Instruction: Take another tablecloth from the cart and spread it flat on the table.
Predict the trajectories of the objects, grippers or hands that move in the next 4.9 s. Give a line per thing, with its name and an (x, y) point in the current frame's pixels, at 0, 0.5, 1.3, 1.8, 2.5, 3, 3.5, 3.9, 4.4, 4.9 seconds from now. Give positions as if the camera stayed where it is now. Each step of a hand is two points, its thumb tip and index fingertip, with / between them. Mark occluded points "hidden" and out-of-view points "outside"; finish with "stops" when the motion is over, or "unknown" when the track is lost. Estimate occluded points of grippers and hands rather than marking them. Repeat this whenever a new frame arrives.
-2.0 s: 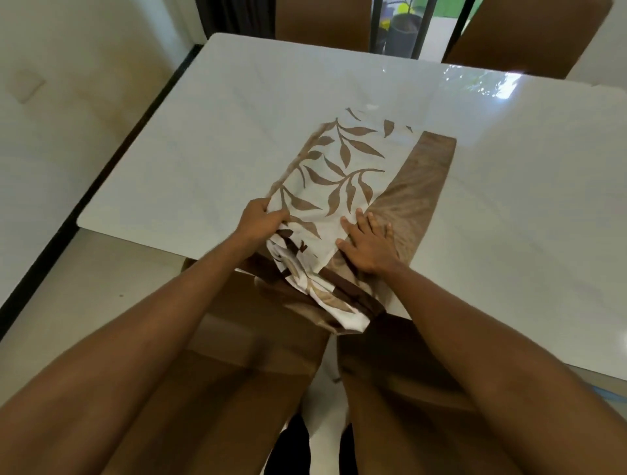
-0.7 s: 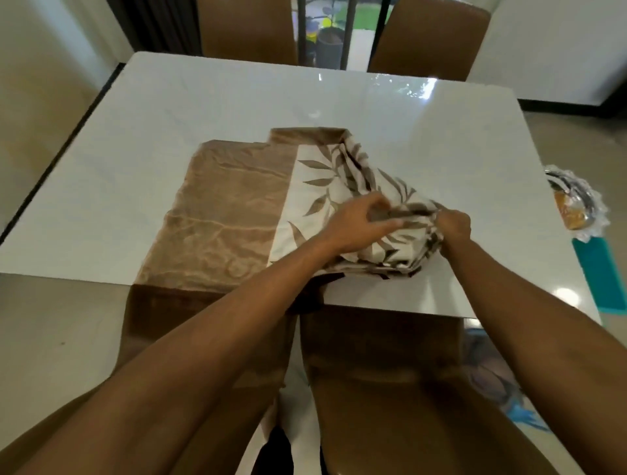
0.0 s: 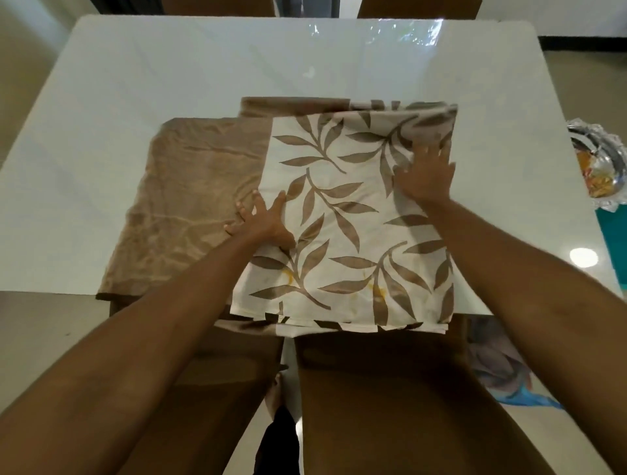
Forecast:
brown and white leaf-patterned tablecloth: (294, 215) (305, 216) (265, 205) (251, 213) (236, 221) (236, 219) (230, 225) (235, 221) (253, 215) (268, 216)
left hand: (294, 246)/(282, 192) (333, 203)/(310, 172) (193, 233)/(175, 219) (97, 260)/(97, 264) (91, 250)/(80, 243) (93, 279)/(75, 280) (100, 253)/(87, 237) (101, 235)/(96, 224) (189, 263)/(180, 233) (206, 221)/(194, 203)
right hand: (397, 166)/(419, 142) (367, 166)/(384, 143) (289, 223)/(302, 196) (161, 287)/(174, 256) (157, 272)/(164, 268) (145, 306)/(153, 268) (111, 294)/(130, 244) (171, 227)/(164, 215) (350, 176)/(348, 165) (270, 185)/(264, 167)

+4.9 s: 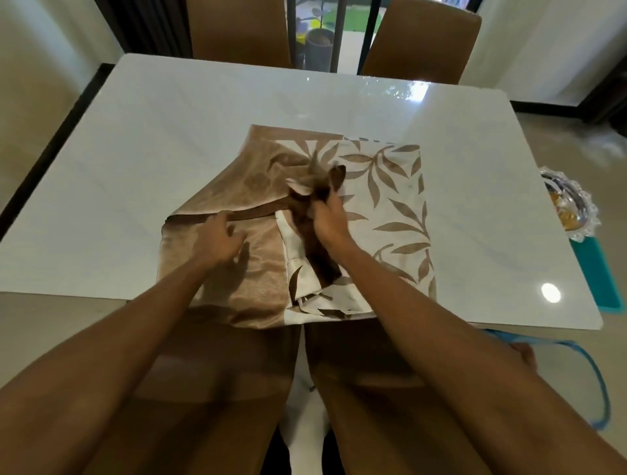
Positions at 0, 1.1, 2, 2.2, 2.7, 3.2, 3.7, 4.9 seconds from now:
brown and white leaf-patterned tablecloth: (304, 230) (285, 224) (327, 225) (364, 227) (420, 226) (385, 223) (294, 211) (311, 220)
left hand: (244, 234)/(232, 218) (208, 212)/(194, 208) (366, 171)/(365, 159) (465, 182)/(458, 166) (410, 245)/(402, 223) (386, 243)/(372, 222) (240, 255)/(224, 238) (334, 250)/(328, 224)
right hand: (314, 202)/(307, 188) (159, 298)/(162, 286) (374, 219)/(365, 206) (485, 208)/(470, 202) (479, 257)/(486, 241) (418, 250)/(441, 230) (279, 250)/(290, 215) (348, 245)/(362, 228)

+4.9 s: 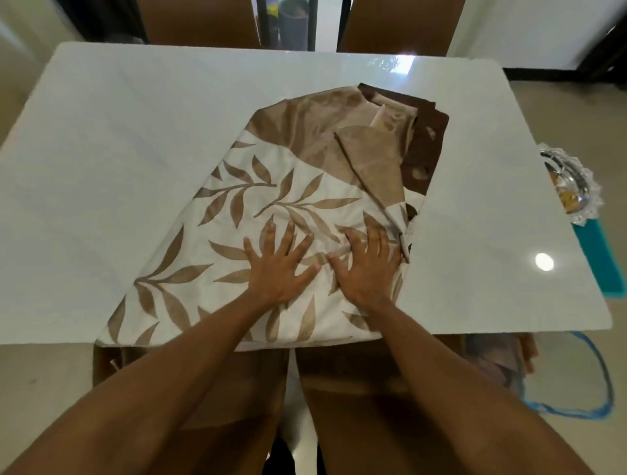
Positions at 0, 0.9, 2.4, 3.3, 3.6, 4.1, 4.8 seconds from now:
brown and white leaf-patterned tablecloth: (289, 230) (317, 219) (316, 225) (303, 228) (273, 229) (238, 236) (264, 220)
left hand: (316, 264)/(309, 233) (339, 169)/(316, 150) (308, 262)/(301, 257) (207, 288)/(196, 276) (119, 285)/(120, 277) outside (159, 241)/(154, 216)
right hand: (333, 256)/(348, 234) (363, 192)/(368, 176) (359, 296)/(366, 268) (303, 284)/(319, 253) (238, 284)/(254, 262) (226, 292)/(245, 264) (219, 262)/(233, 240)

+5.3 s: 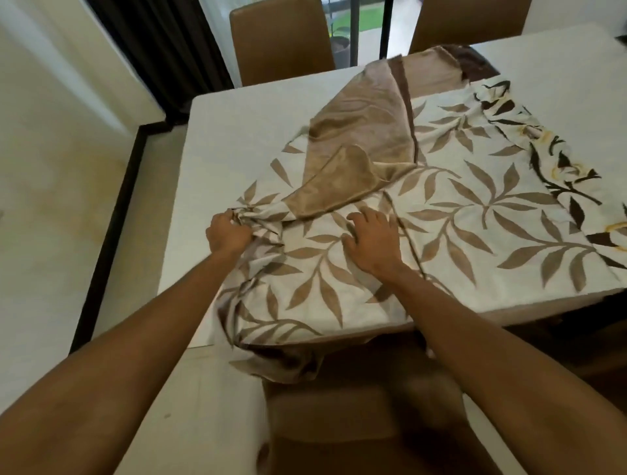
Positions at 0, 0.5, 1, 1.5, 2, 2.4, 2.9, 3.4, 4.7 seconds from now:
brown and white leaf-patterned tablecloth: (411, 201) (345, 202) (354, 206) (360, 201) (317, 193) (305, 182) (281, 168) (286, 180) (244, 208)
left hand: (244, 225)/(234, 215) (187, 213)/(176, 198) (260, 196)/(258, 175) (256, 132)/(263, 132) (192, 123)/(183, 121) (181, 113)/(183, 108) (210, 131)/(213, 117) (207, 161)/(213, 144) (151, 354)/(164, 343)
right hand: (347, 237)/(353, 222) (310, 228)/(322, 214) (305, 183)/(315, 177) (309, 185)/(320, 180) (266, 148)/(279, 147) (256, 137)/(274, 130) (246, 133)/(260, 134) (206, 194)/(224, 187) (193, 304)/(219, 285)

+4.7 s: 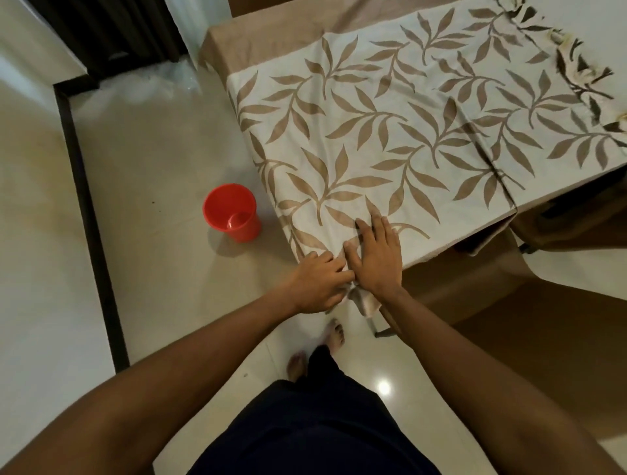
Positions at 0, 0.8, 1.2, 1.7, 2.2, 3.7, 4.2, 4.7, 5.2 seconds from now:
brown and white leaf-patterned tablecloth: (402, 132) (413, 133) (454, 137) (483, 131) (458, 118) (533, 106) (608, 75) (624, 57) (604, 65)
left hand: (345, 290)/(342, 280) (354, 283)/(352, 245) (329, 263)/(329, 252) (468, 239)/(451, 213) (496, 199)/(467, 178) (623, 124)/(594, 106) outside/(626, 102) outside outside/(623, 104)
right hand: (349, 241)/(360, 220) (391, 261)/(398, 235) (421, 278)/(410, 253) (527, 213)/(520, 193) (578, 173)/(574, 153) (617, 115)/(601, 96) outside outside outside

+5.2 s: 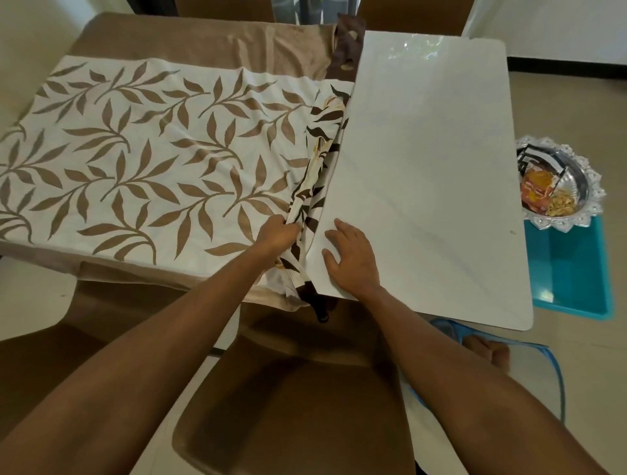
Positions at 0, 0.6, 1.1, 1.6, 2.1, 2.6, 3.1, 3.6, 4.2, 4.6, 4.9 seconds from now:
brown and white leaf-patterned tablecloth: (176, 157) (165, 162) (171, 154) (247, 166) (353, 190) (385, 185) (356, 174) (356, 143) (356, 135) (370, 128) (362, 135)
left hand: (298, 221)/(294, 228) (282, 241)/(273, 235) (296, 228)/(275, 205) (392, 253)/(373, 223) (528, 298)/(494, 265) (515, 243)/(496, 215) (436, 113)/(411, 98) (439, 72)/(416, 58) (451, 52)/(429, 39) (466, 65)/(446, 58) (477, 95)/(459, 79)
right hand: (326, 251)/(328, 234) (286, 253)/(285, 237) (280, 205)/(283, 193) (383, 222)/(379, 205) (510, 261)/(498, 237) (540, 232)/(531, 220) (463, 109)/(465, 95) (445, 63)/(451, 51) (460, 44)/(467, 36) (464, 70)/(468, 56) (476, 65)/(474, 57)

